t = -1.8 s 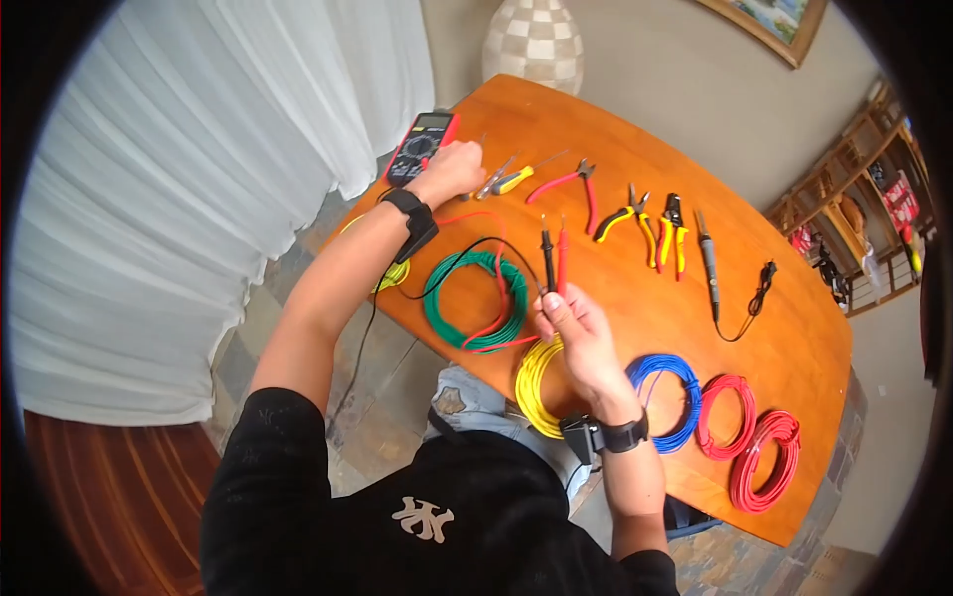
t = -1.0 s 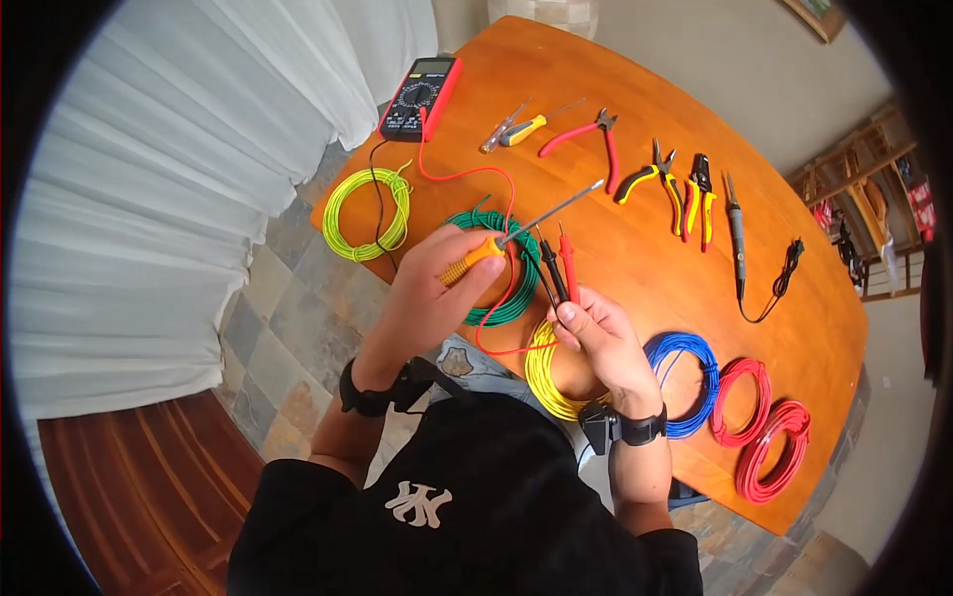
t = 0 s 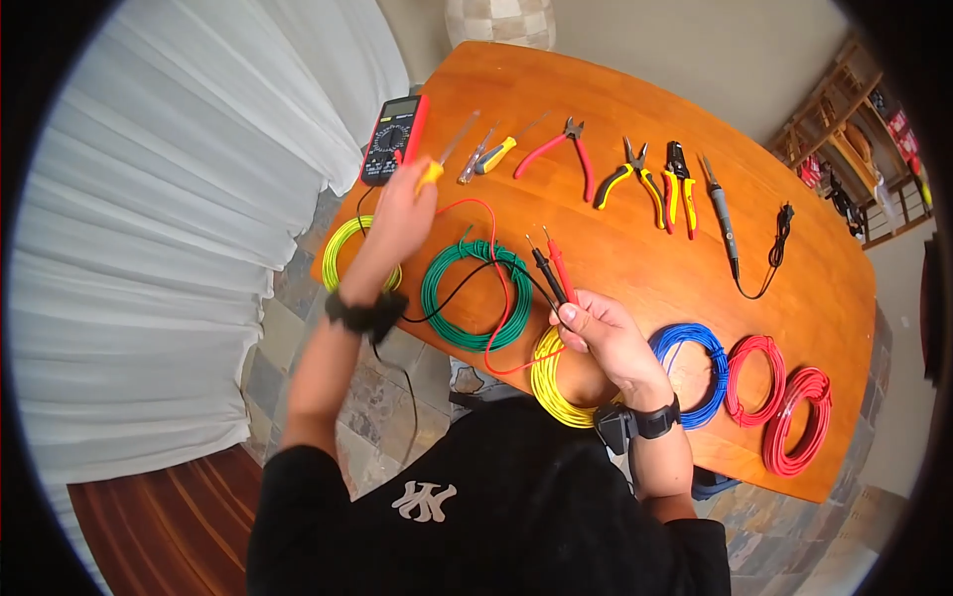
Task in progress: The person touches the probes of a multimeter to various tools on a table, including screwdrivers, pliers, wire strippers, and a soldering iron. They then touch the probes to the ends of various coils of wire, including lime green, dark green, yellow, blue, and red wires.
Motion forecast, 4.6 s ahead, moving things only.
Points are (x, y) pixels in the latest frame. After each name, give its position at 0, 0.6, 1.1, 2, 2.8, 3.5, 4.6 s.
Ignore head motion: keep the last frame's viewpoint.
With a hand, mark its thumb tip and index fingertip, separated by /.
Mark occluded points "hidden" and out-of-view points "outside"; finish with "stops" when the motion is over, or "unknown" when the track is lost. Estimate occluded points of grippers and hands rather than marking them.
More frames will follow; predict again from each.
yellow-handled screwdriver: (439, 164) (468, 144) (476, 150) stops
clear tester screwdriver: (475, 156) (475, 156) (492, 181) hidden (489, 207) (510, 147) (503, 151)
yellow-handled screwdriver: (511, 143) (511, 143) (511, 143) (511, 143) (511, 143) (511, 143) (510, 244)
left hand: (431, 188)/(428, 168) (472, 170)/(459, 165) (462, 206)/(456, 201) unknown

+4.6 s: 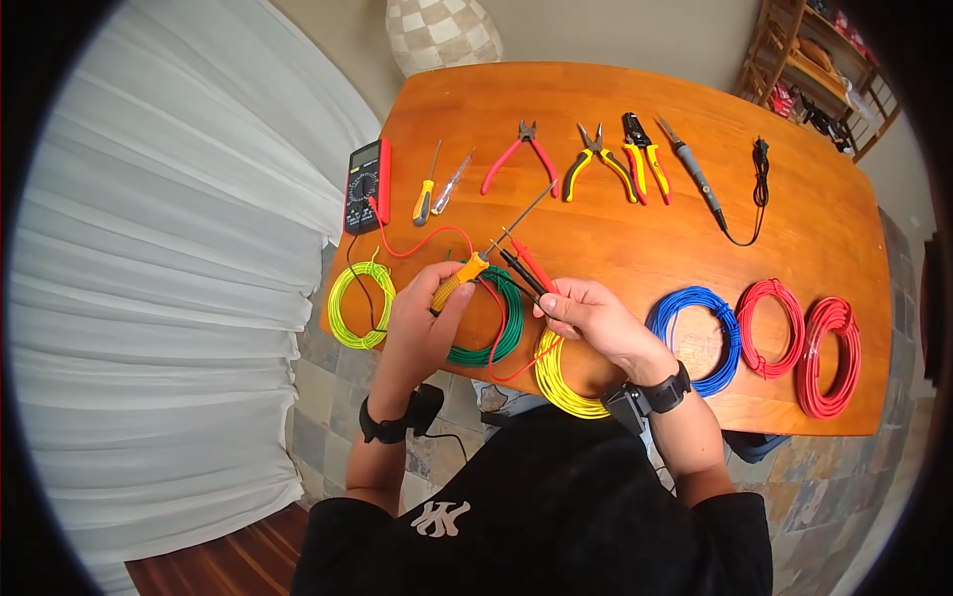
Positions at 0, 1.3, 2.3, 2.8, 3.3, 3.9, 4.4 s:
red and black multimeter probes: (529, 270) (517, 277) (519, 276) (513, 283) (517, 280) (550, 251) (561, 242)
yellow-handled screwdriver: (482, 258) (483, 172) (478, 172) (478, 172) (473, 169) stops
left hand: (466, 289)/(459, 274) (478, 184)/(464, 184) (429, 187)/(424, 174) (447, 184)/(443, 182) (475, 181)/(462, 175) (567, 183)/(510, 161) (529, 190)/(504, 179)
right hand: (542, 298)/(537, 317) (534, 308)/(531, 329) (535, 308)/(530, 324) (531, 313)/(527, 329) (533, 308)/(531, 326) (547, 278)/(539, 295) (558, 270)/(549, 285)

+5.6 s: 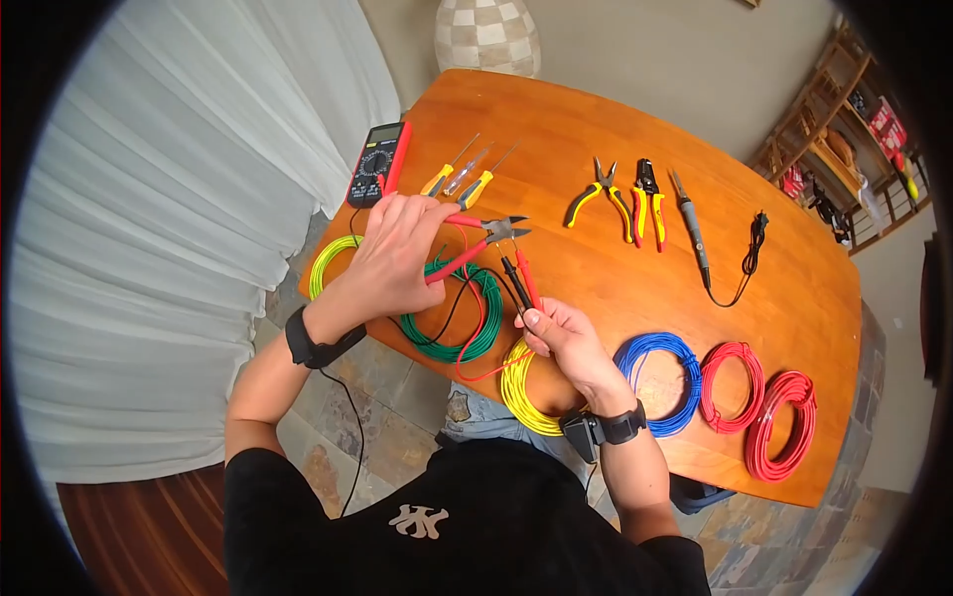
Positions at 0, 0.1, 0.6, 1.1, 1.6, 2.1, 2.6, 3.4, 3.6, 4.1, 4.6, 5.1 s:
red and black multimeter probes: (523, 280) (529, 274) (535, 271) (544, 265) (564, 257) (567, 253) (556, 257) (587, 250) (611, 251) (622, 253) (606, 246) (583, 248)
red-handled diagonal cutters: (481, 235) (490, 237) (541, 154) (551, 161) stops
yellow and black needle-nose pliers: (603, 191) (603, 191) (603, 191) (607, 194) (594, 192) (515, 216) (500, 212) (587, 186) stops
yellow and red wire stripper: (648, 197) (648, 197) (648, 197) (648, 197) (648, 197) (648, 197) (648, 197) (648, 197) (648, 197) (661, 205) (565, 187) (536, 201)
left hand: (430, 271)/(456, 211) (438, 270)/(464, 210) (540, 194)/(519, 143) (635, 203)/(595, 174) (586, 213)/(579, 180) (492, 230)/(515, 198) (474, 230)/(495, 198) (614, 203)/(594, 154) (647, 202)/(626, 148) (659, 226)/(643, 200) (531, 197)/(573, 161) (494, 218)/(538, 174)
right hand: (529, 308)/(518, 322) (531, 304)/(519, 317) (536, 300)/(524, 314) (542, 297)/(531, 312) (557, 288)/(543, 299) (561, 282)/(547, 293) (553, 287)/(540, 298) (578, 278)/(561, 286) (592, 280)/(574, 283) (604, 277)/(589, 277) (592, 273)/(576, 276) (575, 278)/(559, 284)

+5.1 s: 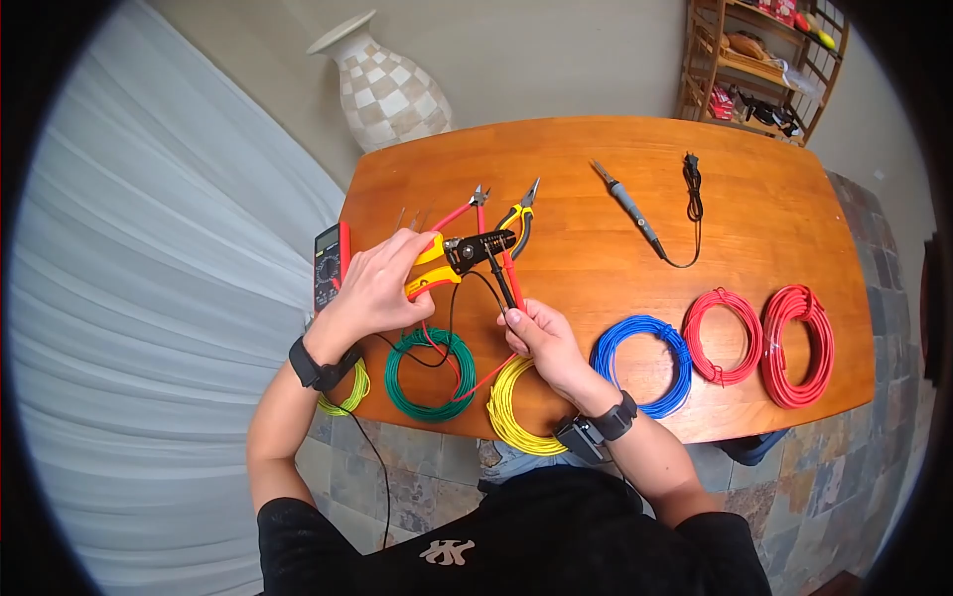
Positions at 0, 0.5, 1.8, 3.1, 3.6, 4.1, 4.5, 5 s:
red and black multimeter probes: (506, 280) (521, 288) (612, 282) (681, 298) (605, 328) (440, 323) (455, 297) (451, 314)
yellow-handled screwdriver: (399, 221) (399, 221) (399, 221) (399, 221) (389, 239) (381, 255) (388, 270) (375, 296)
yellow and red wire stripper: (453, 256) (520, 191) (573, 219) stops
gray soldering iron: (628, 204) (628, 204) (621, 206) (618, 195) (625, 224) stops
left hand: (418, 289)/(435, 237) (520, 234)/(500, 180) (607, 228)/(605, 212) (623, 209)/(612, 216) (525, 190)/(525, 189) (385, 266)/(378, 270) (384, 289)/(387, 279) (383, 326)/(381, 308)
right hand: (509, 309)/(498, 320) (518, 319)/(505, 324) (597, 313)/(584, 314) (662, 332)/(645, 337) (589, 366)/(574, 366) (448, 361)/(442, 365) (463, 325)/(458, 339) (464, 336)/(459, 351)

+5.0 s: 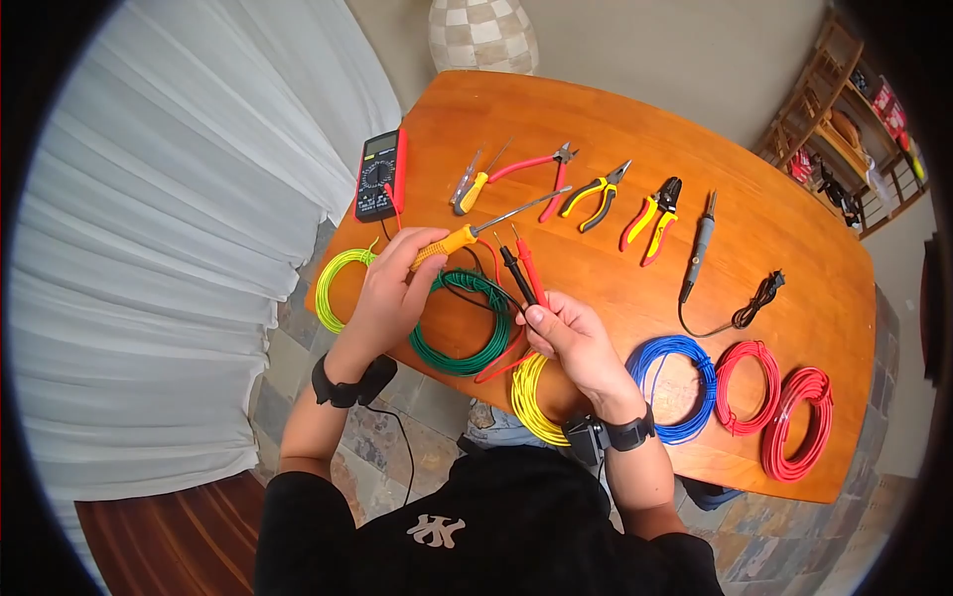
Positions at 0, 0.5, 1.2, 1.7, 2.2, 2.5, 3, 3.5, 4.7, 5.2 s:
red and black multimeter probes: (524, 273) (532, 266) (542, 259) (546, 257) (547, 259) (548, 257) (556, 254) stops
yellow-handled screwdriver: (472, 231) (434, 176) (465, 165) stops
clear tester screwdriver: (466, 179) (466, 179) (464, 176) (532, 216) (528, 225) (470, 170) (471, 158) stops
yellow-handled screwdriver: (482, 177) (482, 177) (482, 177) (482, 177) (482, 177) (482, 177) (508, 199) (499, 227) (455, 198) (442, 189)
left hand: (438, 260)/(442, 239) (422, 182)/(417, 178) (453, 186)/(442, 187) (469, 226)/(476, 213) (469, 233)/(477, 218) (449, 177)/(443, 173) (496, 215)/(489, 201) (471, 243)/(474, 222) (453, 208)/(441, 200) (444, 201)/(431, 197)
right hand: (531, 303)/(519, 317) (535, 299)/(524, 312) (546, 293)/(534, 307) (548, 293)/(536, 307) (548, 291)/(536, 305) (549, 291)/(536, 304) (554, 286)/(540, 299) stops

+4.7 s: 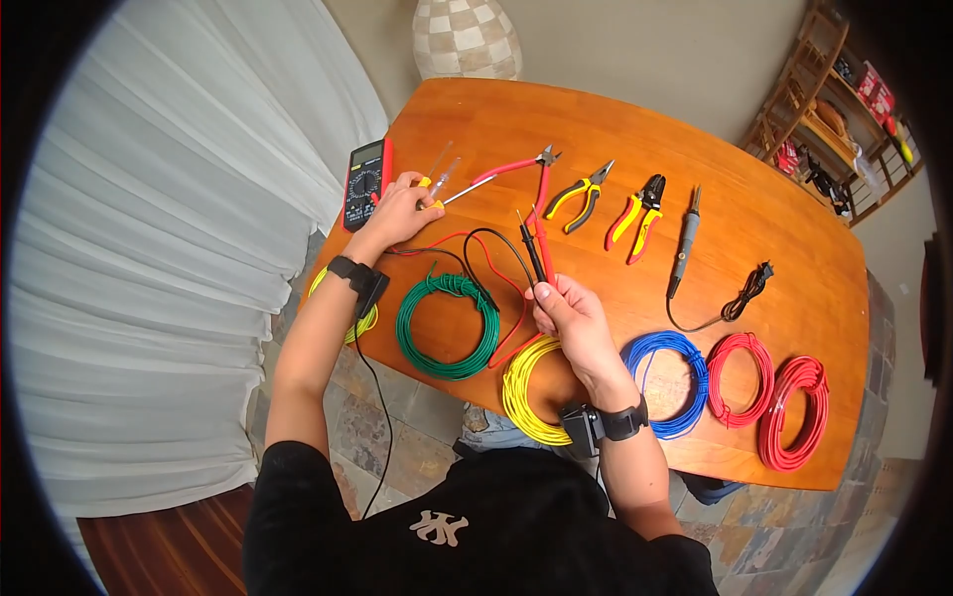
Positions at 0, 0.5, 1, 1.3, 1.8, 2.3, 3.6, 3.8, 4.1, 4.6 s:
red and black multimeter probes: (539, 252) (536, 253) (536, 253) (535, 254) (540, 254) (554, 245) (547, 248) (561, 242) (576, 236) (575, 237)
yellow-handled screwdriver: (441, 204) (428, 196) (437, 191) (442, 175) (445, 175) (445, 175) (445, 175) (445, 175) (445, 175) hidden
red-handled diagonal cutters: (535, 170) (535, 170) (535, 170) (535, 170) (538, 167) (518, 196) (523, 154) (513, 158) stops
yellow and black needle-nose pliers: (588, 188) (588, 188) (588, 188) (588, 188) (588, 188) (588, 188) (588, 188) (593, 185) (586, 189) (529, 202)
left hand: (439, 214)/(427, 207) (430, 208)/(417, 205) (439, 199)/(429, 185) (442, 183)/(432, 170) (536, 217)/(513, 160) (473, 236)/(498, 176) (545, 196)/(520, 146) (592, 218)/(562, 178) (561, 224)/(555, 184) (481, 228)/(495, 178)
right hand: (538, 285)/(526, 297) (536, 285)/(525, 297) (535, 285)/(524, 296) (535, 286)/(524, 298) (538, 283)/(527, 295) (549, 276)/(537, 285) (546, 280)/(532, 289) (555, 275)/(541, 285) (567, 269)/(553, 276) (567, 266)/(555, 274)

